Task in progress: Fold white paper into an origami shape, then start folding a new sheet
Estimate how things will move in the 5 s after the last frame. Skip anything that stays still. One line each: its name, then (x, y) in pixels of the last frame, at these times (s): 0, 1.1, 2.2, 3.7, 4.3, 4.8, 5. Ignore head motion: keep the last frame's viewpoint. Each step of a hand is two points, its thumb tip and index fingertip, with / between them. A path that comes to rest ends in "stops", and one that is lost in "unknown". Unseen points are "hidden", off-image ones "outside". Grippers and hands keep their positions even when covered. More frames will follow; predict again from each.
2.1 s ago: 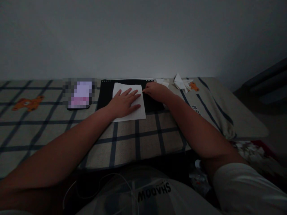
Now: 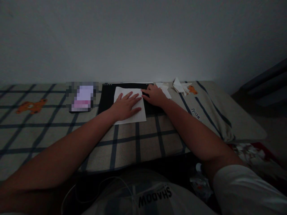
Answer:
right hand: (143, 96)/(141, 90) (142, 105)/(139, 93) (143, 112)/(138, 94) unknown

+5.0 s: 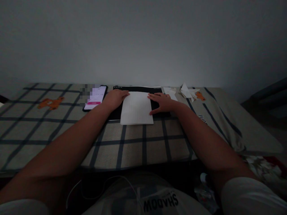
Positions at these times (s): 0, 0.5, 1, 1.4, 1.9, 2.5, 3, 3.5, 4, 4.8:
left hand: (128, 95)/(129, 93) (125, 101)/(129, 94) (129, 103)/(129, 95) (128, 104)/(131, 100) (137, 114)/(132, 100) (138, 111)/(133, 100) (137, 106)/(130, 97) (137, 105)/(130, 97) (135, 103)/(131, 95) (132, 103)/(128, 100)

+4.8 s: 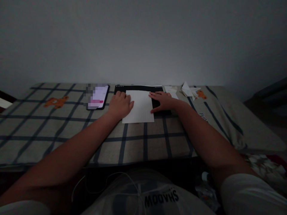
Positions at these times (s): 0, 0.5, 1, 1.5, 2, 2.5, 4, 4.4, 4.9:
white paper sheet: (138, 106) (138, 107) (138, 106) (138, 106) (138, 106) (139, 106) (144, 103) stops
left hand: (134, 102)/(130, 99) (133, 102)/(130, 94) (133, 101)/(130, 92) (134, 102)/(129, 103) (133, 101)/(129, 102) (133, 98)/(131, 101) (132, 99)/(133, 97) (132, 98)/(133, 96) (137, 104)/(135, 100)

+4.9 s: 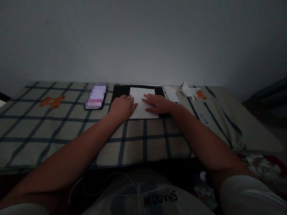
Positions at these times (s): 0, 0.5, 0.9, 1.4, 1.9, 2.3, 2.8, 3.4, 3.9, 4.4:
left hand: (137, 104)/(134, 100) (135, 104)/(132, 107) (134, 105)/(131, 108) (137, 105)/(136, 99) (136, 106)/(132, 107) (134, 106)/(130, 111) (133, 106)/(129, 110) (138, 105)/(133, 106) (138, 108)/(135, 98) (138, 108)/(136, 97)
right hand: (146, 111)/(142, 100) (146, 111)/(142, 100) (146, 111)/(142, 100) (145, 107)/(144, 97) (145, 107)/(144, 97) (145, 107)/(144, 97) (145, 107)/(144, 97) (146, 108)/(144, 97) (147, 106)/(143, 99) (149, 103)/(148, 91)

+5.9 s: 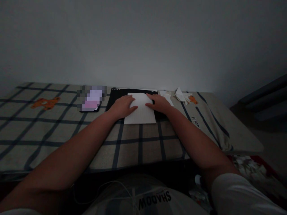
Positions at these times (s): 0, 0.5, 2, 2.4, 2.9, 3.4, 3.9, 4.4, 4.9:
white paper sheet: (140, 108) (140, 107) (138, 113) (143, 119) (145, 119) (145, 114) (144, 118) (144, 121) (143, 123)
left hand: (137, 107)/(135, 100) (137, 107)/(135, 99) (124, 92)/(127, 97) (128, 94)/(129, 86) (139, 96)/(138, 98) (138, 95)/(136, 96) (135, 95)/(135, 99) (139, 100)/(138, 103) (139, 100)/(140, 102)
right hand: (146, 104)/(146, 94) (149, 100)/(148, 87) (154, 96)/(153, 99) (153, 98)/(153, 102) (152, 90)/(151, 97) unknown

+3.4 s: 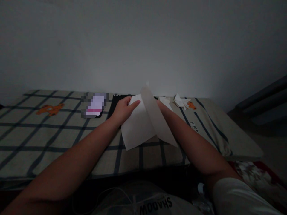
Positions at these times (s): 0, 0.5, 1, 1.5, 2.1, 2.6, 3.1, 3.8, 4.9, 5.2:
white paper sheet: (146, 119) (145, 123) (145, 126) (144, 128) (142, 121) (141, 123) (138, 118) (131, 123) (137, 122) (138, 123)
left hand: (140, 102)/(137, 102) (137, 102)/(137, 105) (141, 106)/(140, 109) (141, 106)/(141, 108) (135, 100)/(134, 104) (140, 109)/(139, 110) (135, 106)/(133, 107) (138, 107)/(138, 109) stops

